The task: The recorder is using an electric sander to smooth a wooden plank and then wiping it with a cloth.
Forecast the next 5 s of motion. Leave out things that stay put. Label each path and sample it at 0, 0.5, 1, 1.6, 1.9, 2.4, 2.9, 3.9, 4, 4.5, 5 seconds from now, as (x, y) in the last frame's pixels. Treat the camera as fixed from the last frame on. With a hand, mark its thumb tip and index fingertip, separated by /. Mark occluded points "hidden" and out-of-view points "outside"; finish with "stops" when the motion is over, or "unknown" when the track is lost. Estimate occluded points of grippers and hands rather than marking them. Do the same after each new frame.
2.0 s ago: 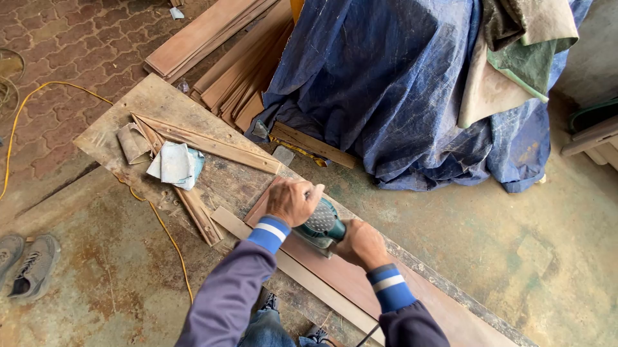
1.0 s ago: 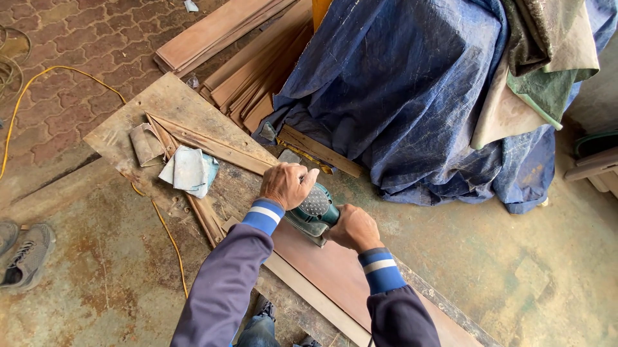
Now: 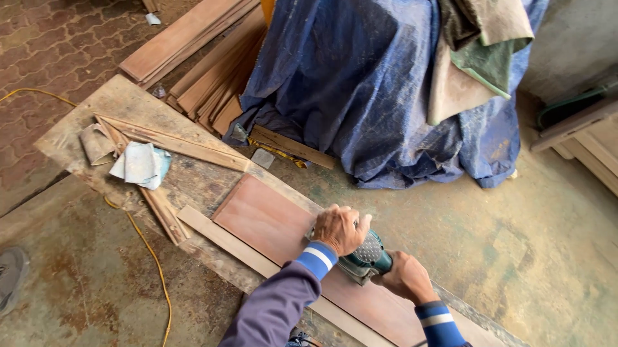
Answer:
teal electric sander: (363, 254) (436, 323) (431, 316) (328, 251) (274, 224) (221, 198) (281, 234) (428, 344) (425, 342) (357, 297) (281, 239)
left hand: (369, 216)/(354, 222) (460, 297)/(436, 296) (450, 293)/(425, 292) (329, 215)/(319, 221) (272, 189)/(265, 198) (217, 163)/(210, 174) (277, 198)/(265, 211) (442, 324)/(422, 318) (438, 324)/(418, 318) (361, 270)/(348, 267) (274, 203)/(267, 215)
right hand: (374, 279)/(380, 264) outside/(454, 344) outside/(448, 339) (342, 274)/(344, 259) (288, 248)/(294, 229) (232, 221)/(247, 209) (291, 257)/(302, 244) outside outside (371, 327)/(374, 304) (291, 264)/(299, 246)

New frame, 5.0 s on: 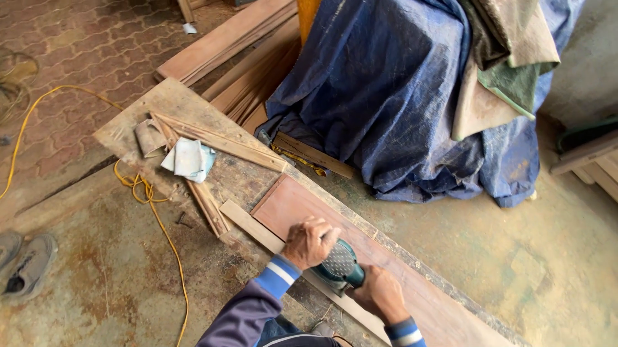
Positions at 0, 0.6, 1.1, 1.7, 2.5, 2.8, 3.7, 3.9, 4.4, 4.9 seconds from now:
teal electric sander: (337, 263) (290, 233) (317, 253) (390, 308) outside outside outside outside outside outside
left hand: (333, 228)/(324, 239) (287, 204)/(284, 205) (316, 221)/(312, 225) (395, 275)/(388, 275) outside outside outside outside outside outside
right hand: (347, 289)/(353, 270) (299, 265)/(308, 261) (324, 288)/(332, 284) outside/(401, 341) outside outside outside outside outside outside

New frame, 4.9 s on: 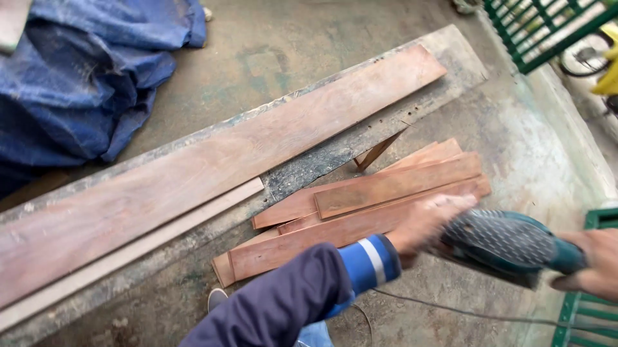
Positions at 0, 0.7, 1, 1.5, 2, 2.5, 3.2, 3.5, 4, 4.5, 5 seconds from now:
teal electric sander: (500, 245) (335, 98) (306, 89) (318, 83) (322, 81) (282, 83) (220, 91) (249, 81) (327, 51) (348, 43) (296, 67)
left hand: (468, 196)/(474, 202) (285, 63)/(305, 81) (257, 59)/(278, 75) (291, 72)/(298, 77) (303, 61)/(296, 81) (252, 65)/(262, 88) (178, 73)/(193, 92) (220, 63)/(226, 80) (309, 27)/(306, 44) (332, 22)/(327, 35) (271, 49)/(273, 65)
right hand: (539, 264)/(533, 236) (382, 114)/(369, 92) (351, 96)/(337, 83) (351, 85)/(346, 75) (352, 81)/(333, 75) (314, 82)/(299, 76) (255, 83)/(242, 80) (283, 80)/(271, 75) (354, 61)/(348, 53) (372, 53)/(363, 45) (324, 69)/(312, 63)

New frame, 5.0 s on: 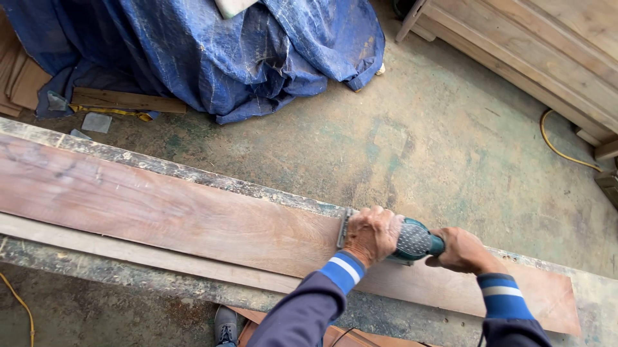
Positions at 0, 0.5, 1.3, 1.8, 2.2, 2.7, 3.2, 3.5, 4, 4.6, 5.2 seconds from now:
teal electric sander: (407, 239) (314, 213) (441, 239) (440, 250) (348, 233) (243, 206) (313, 225) (372, 254) (333, 258) (302, 261) (321, 273)
left hand: (399, 216)/(388, 224) (298, 188)/(296, 196) (436, 215)/(424, 226) (436, 232)/(424, 234) (332, 201)/(328, 218) (220, 165)/(223, 182) (297, 183)/(295, 200) (359, 224)/(352, 235) (316, 226)/(313, 238) (284, 229)/(282, 241) (306, 246)/(302, 255)
right hand: (430, 262)/(424, 241) (348, 230)/(340, 214) (459, 266)/(462, 252) (456, 276)/(459, 262) (372, 257)/(375, 243) (269, 230)/(275, 213) (338, 251)/(341, 240) (393, 283)/(396, 269) (356, 284)/(357, 266) (331, 286)/(329, 266) (346, 299)/(348, 279)

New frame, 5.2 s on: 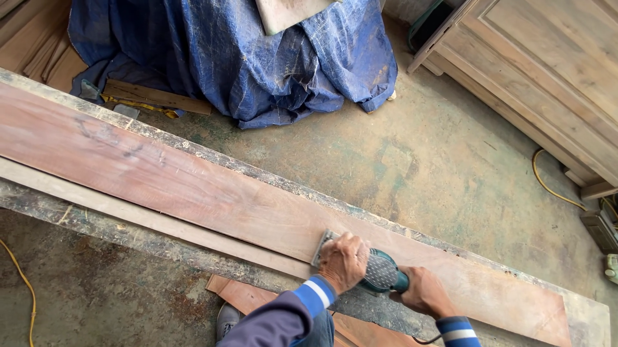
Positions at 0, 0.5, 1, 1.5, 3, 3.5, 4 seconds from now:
teal electric sander: (373, 270) (285, 240) (330, 251) (444, 283) (369, 266) (403, 275) (344, 252)
left hand: (367, 241)/(359, 251) (275, 200)/(270, 214) (323, 216)/(316, 227) (449, 262)/(435, 262) (361, 241)/(353, 247) (396, 255)/(385, 258) (332, 217)/(325, 231)
right hand: (392, 297)/(392, 279) (313, 263)/(310, 243) (352, 275)/(349, 253) (459, 311)/(458, 293) (389, 287)/(388, 271) (424, 299)/(420, 277) (366, 276)/(366, 253)

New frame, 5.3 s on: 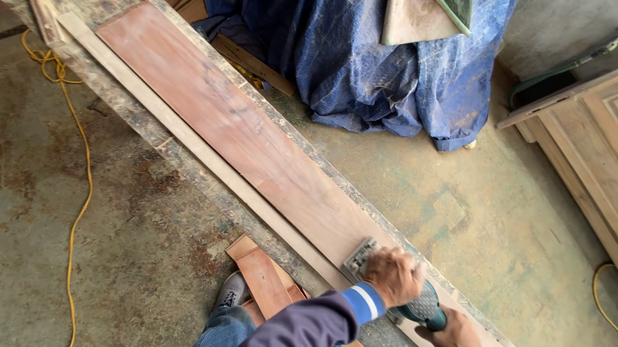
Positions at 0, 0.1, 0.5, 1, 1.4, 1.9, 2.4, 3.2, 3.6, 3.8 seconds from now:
teal electric sander: (412, 299) (427, 309) (448, 319) (378, 235) (309, 181) (343, 218) (386, 275) (397, 285) outside outside
left hand: (419, 261)/(403, 273) (440, 278)/(421, 282) (470, 294)/(449, 293) (385, 195)/(369, 208) (311, 136)/(299, 149) (351, 174)/(339, 185) (402, 248)/(387, 251) (313, 238)/(309, 210) (307, 258)/(312, 224) (308, 260)/(314, 226)
right hand: (420, 330)/(426, 317) (435, 343)/(441, 328) outside/(455, 334) (389, 265)/(397, 254) (319, 209)/(331, 199) (355, 249)/(365, 237) (398, 308)/(408, 297) (395, 323)/(405, 330) outside outside

